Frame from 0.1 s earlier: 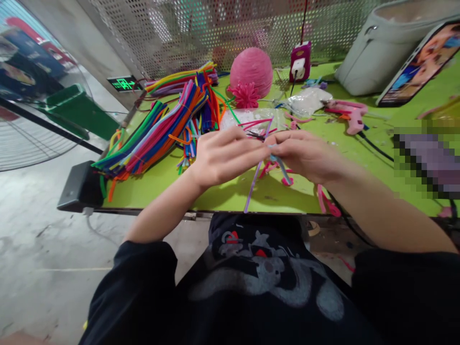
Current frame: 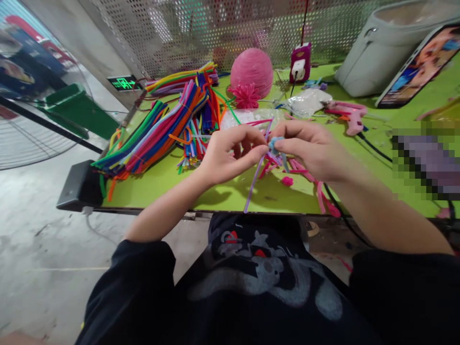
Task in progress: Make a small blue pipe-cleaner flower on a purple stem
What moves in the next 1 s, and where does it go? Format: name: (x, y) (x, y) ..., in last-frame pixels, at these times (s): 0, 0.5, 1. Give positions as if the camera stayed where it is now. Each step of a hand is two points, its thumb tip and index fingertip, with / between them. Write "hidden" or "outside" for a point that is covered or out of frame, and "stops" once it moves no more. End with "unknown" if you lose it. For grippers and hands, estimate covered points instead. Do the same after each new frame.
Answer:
small blue pipe-cleaner flower: (275, 146) (275, 138) (272, 136)
left hand: (271, 146)/(263, 149) (278, 144)/(263, 151) (262, 125)/(261, 144)
right hand: (268, 147)/(274, 150) (265, 137)/(274, 145) (271, 137)/(277, 145)

